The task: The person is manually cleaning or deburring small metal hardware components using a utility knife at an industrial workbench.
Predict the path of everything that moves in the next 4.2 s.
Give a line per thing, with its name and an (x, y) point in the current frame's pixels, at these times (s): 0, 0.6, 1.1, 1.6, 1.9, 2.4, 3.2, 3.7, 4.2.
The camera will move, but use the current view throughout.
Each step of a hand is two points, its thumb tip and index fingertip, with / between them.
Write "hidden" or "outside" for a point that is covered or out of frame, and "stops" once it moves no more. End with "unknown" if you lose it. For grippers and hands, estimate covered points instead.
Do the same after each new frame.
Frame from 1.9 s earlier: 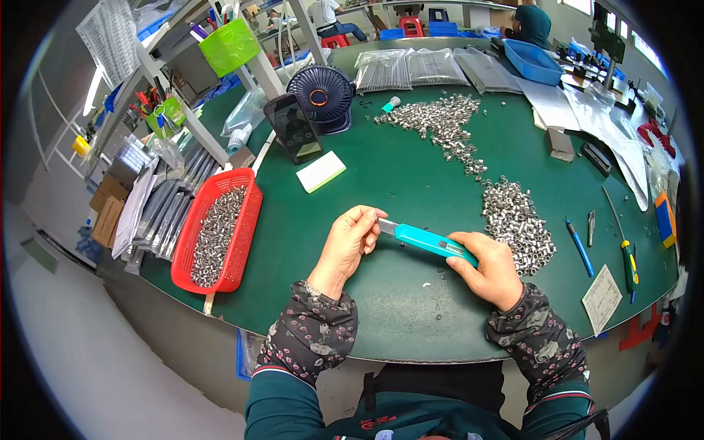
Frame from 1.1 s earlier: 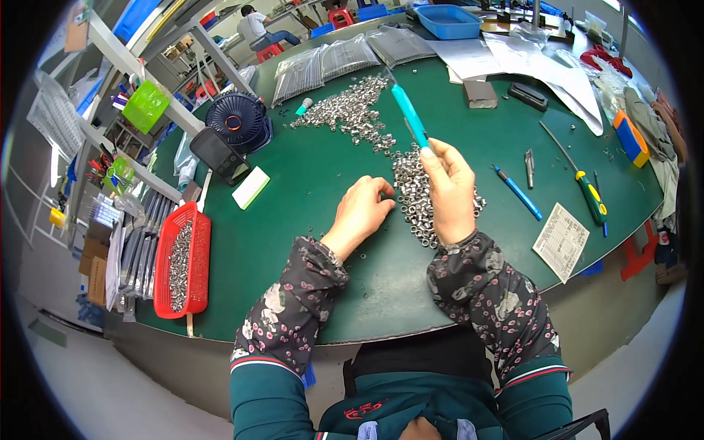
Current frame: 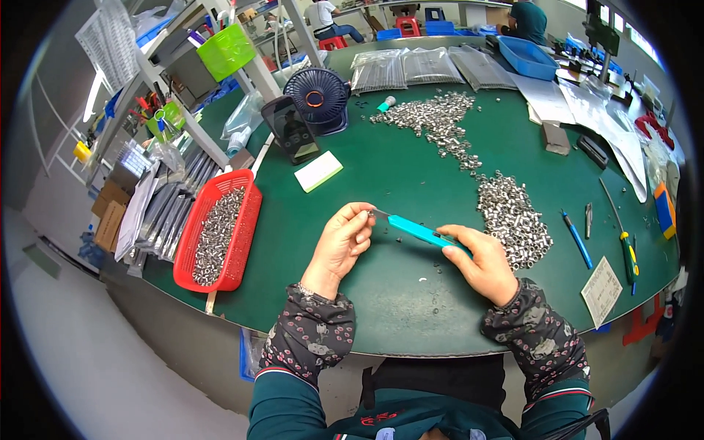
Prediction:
teal utility knife: (424, 234) (420, 232) (442, 215) (507, 185) (589, 204) (496, 216) (432, 224) (418, 244) (425, 233)
left hand: (362, 213)/(369, 209) (363, 212)/(371, 216) (363, 211)/(369, 207) (371, 210)/(380, 211) (370, 212)/(377, 213) (375, 212)/(382, 215) (360, 207)/(366, 206) (365, 211)/(374, 219) (361, 208)/(371, 207)
right hand: (446, 251)/(446, 230) (450, 249)/(449, 227) (463, 242)/(467, 217) (483, 228)/(493, 229) (577, 261)/(540, 279) unknown

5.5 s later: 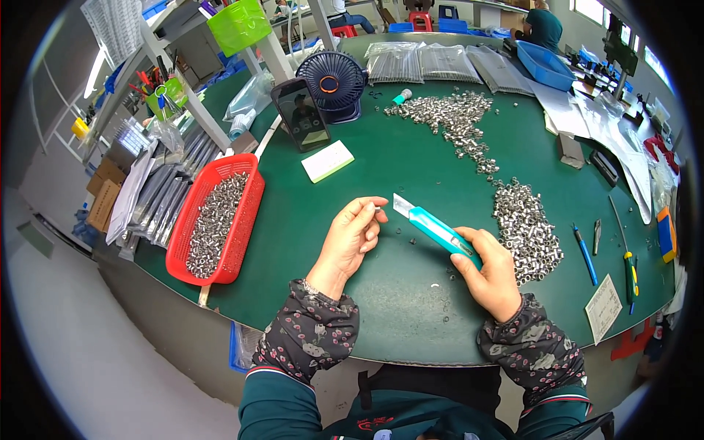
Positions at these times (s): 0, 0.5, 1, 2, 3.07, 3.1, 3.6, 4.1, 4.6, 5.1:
teal utility knife: (439, 232) (429, 244) (446, 224) (441, 227) (548, 163) (551, 166) (541, 166) (538, 167) (539, 167) (532, 167)
left hand: (370, 203)/(382, 204) (373, 206)/(384, 206) (372, 206)/(383, 210) (369, 203)/(378, 203) (481, 216)/(477, 217) (493, 219)/(488, 219) (486, 215)/(482, 209) (482, 218)/(478, 211) stops
right hand: (457, 257)/(460, 234) (449, 265)/(450, 244) (462, 252)/(467, 228) (459, 252)/(464, 229) (546, 193)/(542, 181) (549, 197)/(546, 185) (541, 194)/(537, 180) (538, 195)/(534, 182) (541, 194)/(535, 182) (536, 194)/(529, 181)

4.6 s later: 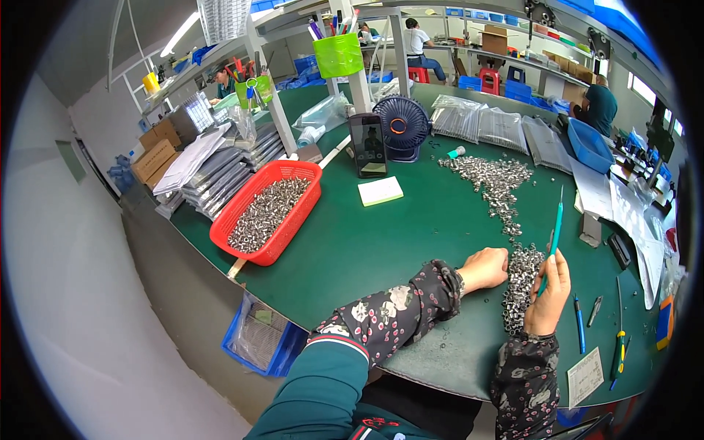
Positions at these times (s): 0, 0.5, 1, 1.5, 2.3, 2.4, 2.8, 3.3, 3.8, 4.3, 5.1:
teal utility knife: (557, 233) (551, 232) (552, 233) (516, 244) (455, 277) (456, 277) (459, 277) (462, 273) (472, 262) (487, 252) (476, 278)
left hand: (499, 275)/(500, 271) (500, 276)/(497, 269) (506, 274)/(505, 272) (449, 246)/(452, 243) (416, 237)/(423, 242) (417, 237)/(424, 243) (421, 238)/(427, 245) (423, 238)/(426, 249) (421, 235)/(423, 253) (417, 233)/(422, 235) (425, 243)/(430, 241)
right hand: (553, 255)/(551, 246) (549, 255)/(546, 244) (550, 255)/(548, 245) (518, 268)/(520, 255) (467, 302)/(471, 282) (469, 301)/(472, 282) (472, 301)/(475, 280) (478, 297)/(483, 274) (488, 292)/(495, 266) (504, 283)/(508, 259) (488, 303)/(495, 285)

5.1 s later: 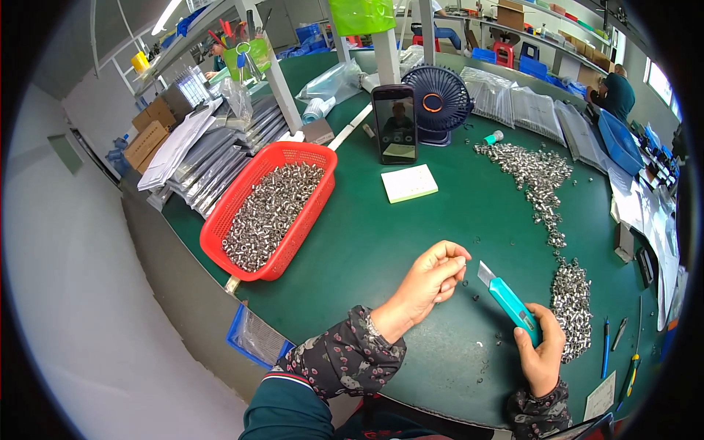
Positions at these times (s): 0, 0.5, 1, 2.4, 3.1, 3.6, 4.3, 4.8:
teal utility knife: (512, 304) (507, 309) (492, 305) (492, 301) (507, 291) (501, 297) (495, 301) (491, 302)
small silver metal part: (466, 262) (464, 261) (453, 257) (455, 256) (451, 257) (451, 253) (455, 254) (456, 261)
left hand: (460, 260)/(466, 258) (458, 258)/(465, 260) (449, 249)/(455, 256) (450, 250)/(457, 253) (447, 249)/(454, 258) (447, 246)/(457, 250) (448, 249)/(455, 251) (452, 256)/(456, 258)
right hand: (520, 333)/(530, 313) (517, 336)/(526, 317) (506, 330)/(515, 313) (503, 329)/(510, 309) (513, 324)/(527, 305) (510, 325)/(523, 307) (506, 328)/(518, 308) (504, 328)/(512, 307)

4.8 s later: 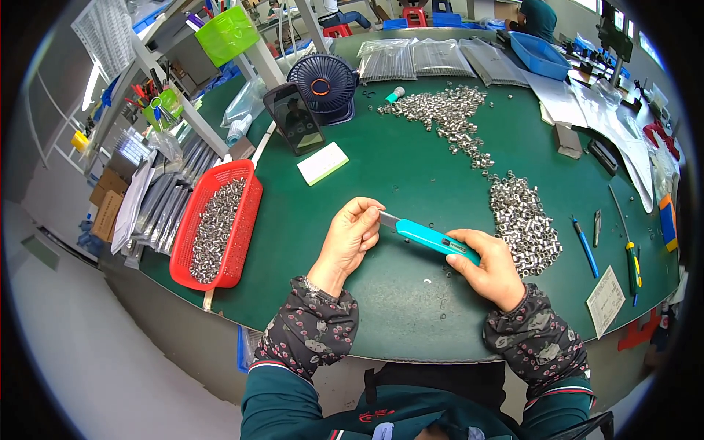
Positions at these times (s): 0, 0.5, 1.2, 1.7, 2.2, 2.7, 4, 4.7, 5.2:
teal utility knife: (428, 238) (455, 204) (518, 150) (539, 159) (536, 157) (513, 174) (487, 202) (438, 227) (440, 233)
small silver metal part: hidden hidden hidden hidden (454, 208) hidden (390, 197) (386, 197) (392, 208)
left hand: (373, 208)/(380, 209) (373, 205)/(381, 210) (372, 198)/(383, 201) (479, 199)/(470, 192) (456, 198)/(451, 193) (452, 209)/(448, 212) (383, 198)/(389, 197) (378, 193)/(385, 195) (387, 200)/(393, 204)
right hand: (452, 258)/(453, 236) (475, 234)/(480, 212) (524, 188)/(526, 171) (540, 191)/(549, 178) (539, 189)/(547, 177) (523, 202)/(533, 184) (505, 229)/(509, 206) (457, 250)/(458, 233) (462, 252)/(463, 233)

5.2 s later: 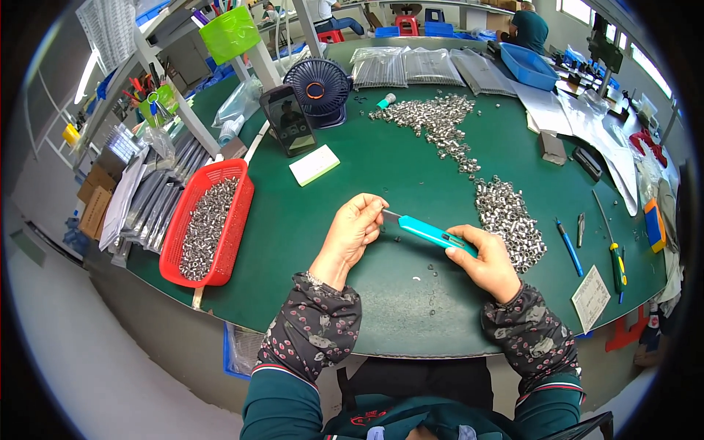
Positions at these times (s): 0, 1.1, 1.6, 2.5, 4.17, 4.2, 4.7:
teal utility knife: (429, 233) (446, 212) (443, 220) (430, 234) (434, 225) (434, 225) (431, 230)
right hand: (450, 252)/(451, 234) (467, 238)/(472, 215) (466, 241)/(470, 220) (455, 255)/(453, 235) (458, 248)/(458, 232) (457, 248)/(457, 232) (455, 250)/(451, 238)

